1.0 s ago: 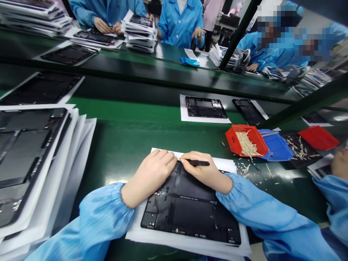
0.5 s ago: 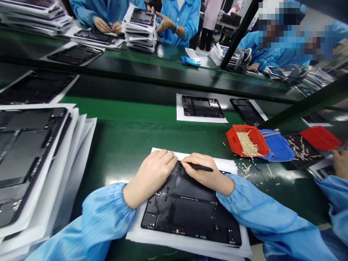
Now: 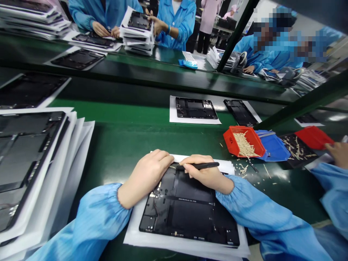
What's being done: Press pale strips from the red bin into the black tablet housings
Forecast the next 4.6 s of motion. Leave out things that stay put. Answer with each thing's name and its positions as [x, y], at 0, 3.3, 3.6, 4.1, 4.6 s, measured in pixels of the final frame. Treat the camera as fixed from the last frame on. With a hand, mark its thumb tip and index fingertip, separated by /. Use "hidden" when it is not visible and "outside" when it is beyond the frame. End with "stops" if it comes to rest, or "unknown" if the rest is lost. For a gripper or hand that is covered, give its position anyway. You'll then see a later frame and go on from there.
black tweezers: [201, 166] [260, 168] [279, 171] [276, 171] [278, 158]
left hand: [172, 165]/[173, 162] [248, 188]/[249, 181] [272, 174]/[259, 166] [281, 173]/[261, 170] [276, 164]/[258, 164]
right hand: [185, 165]/[180, 166] [262, 170]/[258, 171] [271, 168]/[267, 173] [266, 167]/[263, 172] [268, 155]/[264, 161]

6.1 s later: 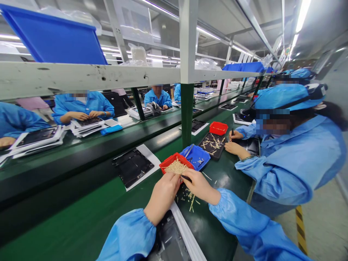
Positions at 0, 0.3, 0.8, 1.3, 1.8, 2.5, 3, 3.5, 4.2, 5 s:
black tweezers: [186, 178] [189, 173] [189, 174] [187, 179] [188, 167] [126, 257] [126, 257] outside [116, 254] [114, 257]
pale strip: [180, 177] [178, 177] [180, 180] [178, 185] hidden hidden hidden hidden hidden hidden
left hand: [182, 180]/[183, 182] [177, 177]/[179, 181] [181, 182]/[179, 189] [179, 184]/[177, 191] outside outside outside outside outside outside
right hand: [183, 178]/[178, 178] [183, 173]/[184, 178] [183, 174]/[184, 177] [182, 178]/[180, 180] [182, 165]/[179, 168] outside outside outside outside outside

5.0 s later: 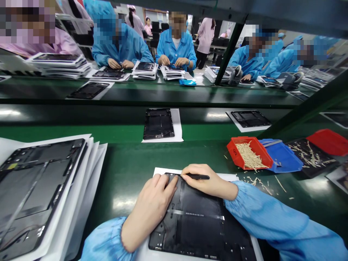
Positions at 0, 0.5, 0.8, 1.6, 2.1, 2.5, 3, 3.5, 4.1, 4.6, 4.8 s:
black tweezers: [196, 177] [195, 176] [195, 176] [206, 173] [207, 172] [205, 172] [203, 177] [204, 181] [211, 175] [210, 175] [209, 178]
left hand: [171, 189]/[178, 177] [169, 190]/[177, 176] [170, 189]/[177, 176] [171, 193]/[181, 181] [171, 193]/[181, 179] [172, 191]/[182, 178] [172, 190]/[184, 177] [172, 191]/[184, 177] [171, 190]/[185, 177] stops
right hand: [185, 177]/[181, 179] [185, 177]/[182, 179] [185, 176]/[182, 180] [194, 173]/[192, 177] [194, 172]/[192, 176] [194, 173]/[188, 174] [193, 175]/[188, 175] [194, 179]/[189, 180] [198, 174]/[196, 179] stops

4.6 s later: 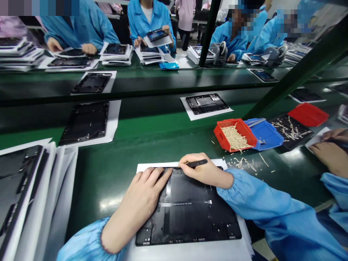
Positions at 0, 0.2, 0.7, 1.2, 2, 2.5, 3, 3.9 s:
black tweezers: [195, 164] [193, 167] [193, 170] [192, 171] [188, 171] [188, 174] [187, 172] [184, 174]
left hand: [156, 185]/[171, 169] [156, 184]/[172, 169] [160, 183]/[173, 169] [160, 184]/[169, 170] [159, 178]/[162, 166] [159, 178]/[162, 167] [159, 176]/[162, 167] [163, 173]/[165, 169]
right hand: [183, 165]/[180, 168] [183, 167]/[179, 170] [183, 168]/[179, 172] [181, 170]/[177, 172] [176, 171]/[173, 174] [176, 174]/[174, 176] [174, 173]/[171, 175] [172, 175]/[169, 176]

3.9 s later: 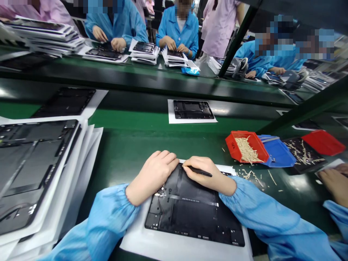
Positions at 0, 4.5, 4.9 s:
black tweezers: [198, 171] [264, 188] [263, 172]
left hand: [177, 167]/[178, 164] [249, 182]/[242, 181] [275, 171]/[257, 173]
right hand: [187, 170]/[183, 170] [270, 184]/[264, 179] [268, 171]/[261, 164]

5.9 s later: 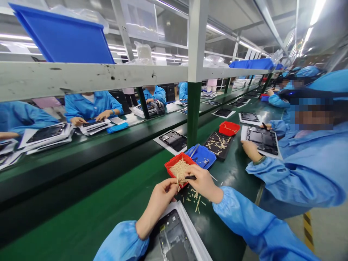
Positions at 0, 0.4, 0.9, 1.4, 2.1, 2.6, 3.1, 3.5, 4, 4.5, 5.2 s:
black tweezers: [189, 178] [187, 193] [187, 187] [194, 174] [188, 192] [208, 169] [186, 185] [195, 182] outside outside outside
left hand: [181, 184]/[181, 185] [180, 183]/[180, 185] [181, 184]/[180, 181] [181, 185]/[182, 189] [179, 185]/[182, 186] [176, 163]/[178, 162] [174, 185]/[178, 180] [131, 260]/[137, 249] outside outside outside
right hand: [187, 177]/[185, 175] [184, 185]/[180, 185] [184, 183]/[183, 185] [186, 178]/[185, 181] [185, 186]/[182, 189] [201, 167]/[198, 167] [183, 184]/[177, 184] [182, 178]/[175, 181] outside outside outside

